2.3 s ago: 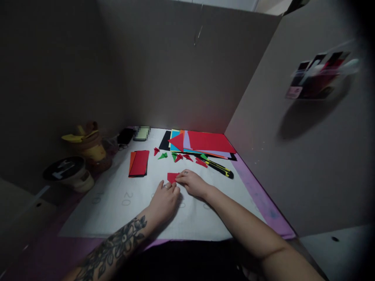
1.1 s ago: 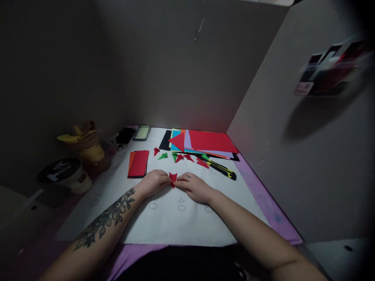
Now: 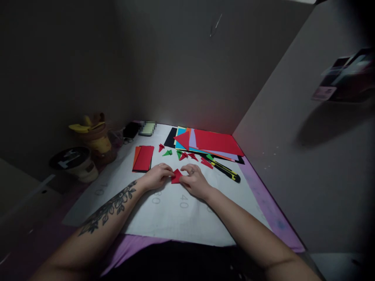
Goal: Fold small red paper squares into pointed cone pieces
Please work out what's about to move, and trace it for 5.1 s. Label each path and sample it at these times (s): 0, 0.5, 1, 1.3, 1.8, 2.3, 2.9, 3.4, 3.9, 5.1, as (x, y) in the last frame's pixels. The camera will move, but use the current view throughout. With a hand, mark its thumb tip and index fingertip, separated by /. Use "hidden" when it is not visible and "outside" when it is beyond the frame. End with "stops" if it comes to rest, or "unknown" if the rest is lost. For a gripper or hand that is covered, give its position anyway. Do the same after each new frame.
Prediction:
left hand: (168, 176)/(176, 178) (170, 190)/(177, 189) (170, 192)/(177, 191) (172, 192)/(177, 192) (172, 192)/(178, 190) (174, 196)/(177, 194) (170, 200)/(175, 197) (172, 197)/(177, 194) (170, 187)/(180, 176) (173, 180)/(175, 183)
right hand: (181, 181)/(179, 183) (183, 180)/(180, 184) (180, 175)/(181, 177) (180, 175)/(181, 177) (180, 174)/(181, 177) (181, 174)/(181, 176) (183, 173)/(181, 173) (187, 179)/(179, 177) (191, 180)/(181, 172) (183, 187)/(176, 187)

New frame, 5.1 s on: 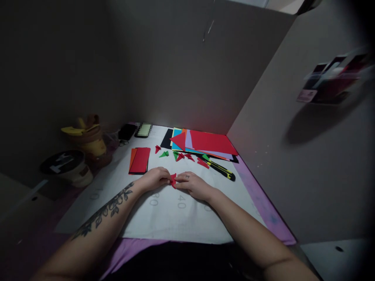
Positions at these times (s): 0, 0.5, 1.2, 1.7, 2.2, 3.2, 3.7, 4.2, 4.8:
left hand: (171, 181)/(173, 184) (173, 179)/(173, 180) (173, 178)/(172, 180) (173, 179)/(171, 180) (173, 178)/(172, 180) (172, 178)/(170, 177) (167, 173)/(166, 169) (164, 170)/(167, 171) (170, 179)/(169, 166)
right hand: (181, 187)/(174, 188) (183, 187)/(174, 188) (179, 191)/(175, 192) (186, 186)/(175, 189) (179, 190)/(174, 192) (181, 190)/(173, 191) (182, 194)/(174, 196) stops

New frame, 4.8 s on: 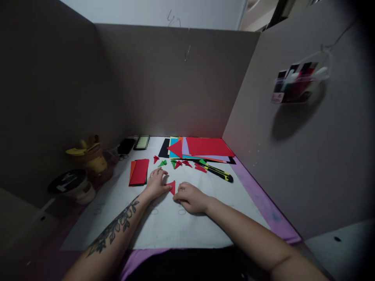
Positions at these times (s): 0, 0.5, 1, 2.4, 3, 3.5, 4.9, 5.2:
small red folded paper piece: (172, 187) (172, 187) (173, 177) (174, 185) (173, 181) (173, 179) (173, 184) (172, 183)
left hand: (170, 187)/(168, 175) (167, 185)/(168, 186) (169, 179)/(168, 181) (169, 185)/(172, 186) (173, 185)/(173, 182) stops
right hand: (181, 201)/(175, 203) (180, 201)/(174, 203) (177, 182)/(176, 177) (179, 189)/(179, 188) (180, 184)/(177, 184) stops

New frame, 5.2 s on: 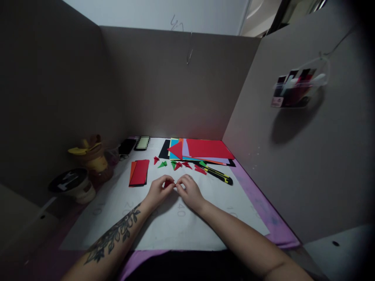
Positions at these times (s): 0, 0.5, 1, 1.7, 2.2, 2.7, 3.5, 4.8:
small red folded paper piece: (172, 184) (172, 183) (173, 184) (180, 182) stops
right hand: (179, 184)/(177, 187) (179, 184)/(178, 188) (178, 186)/(177, 188) (179, 183)/(181, 182) (176, 185)/(177, 183) (178, 181)/(179, 180) (177, 183)/(178, 182) (178, 181)/(180, 184)

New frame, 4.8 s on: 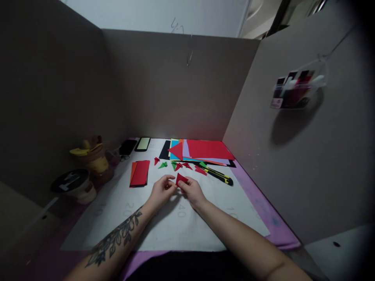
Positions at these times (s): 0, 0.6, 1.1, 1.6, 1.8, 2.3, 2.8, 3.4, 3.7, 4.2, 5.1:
small red folded paper piece: (181, 180) (180, 181) (180, 179) (179, 178) (175, 185) (177, 186) (179, 180) (178, 178) (179, 178) (176, 185) (169, 177)
left hand: (177, 185)/(175, 179) (175, 183)/(173, 176) (177, 187)/(175, 177) (172, 181)/(173, 177) (171, 179)/(172, 177) (173, 187)/(176, 186) (173, 186)/(177, 182) (174, 183)/(171, 184) (173, 183)/(169, 181) (176, 186)/(173, 180) (169, 178)/(165, 172)
right hand: (178, 181)/(180, 185) (176, 184)/(179, 187) (177, 183)/(181, 187) (179, 182)/(181, 182) (178, 184)/(181, 187) (182, 183)/(182, 182) (180, 184)/(181, 183) (178, 181)/(182, 182) (182, 179)/(187, 177) (178, 187)/(180, 183) (178, 186)/(183, 182)

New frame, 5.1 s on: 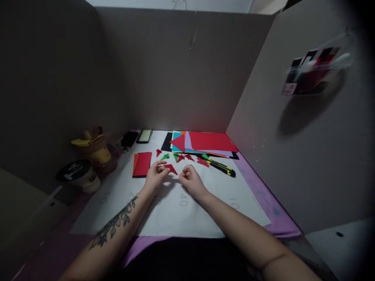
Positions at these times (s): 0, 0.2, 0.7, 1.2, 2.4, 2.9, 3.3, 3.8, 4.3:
small red folded paper piece: (171, 169) (173, 171) (179, 173) (178, 176) (178, 173) (179, 178) stops
left hand: (171, 169)/(167, 164) (173, 171)/(169, 166) (175, 173)/(173, 167) (175, 175)/(175, 175) (174, 175)/(176, 174) (176, 177)/(179, 176) (177, 176)/(178, 179) (179, 178)/(180, 179) (181, 179)/(180, 181)
right hand: (179, 177)/(184, 173) (179, 175)/(182, 170) (183, 173)/(186, 172) (183, 177)/(179, 169) (182, 171)/(184, 172) (180, 175)/(180, 176) stops

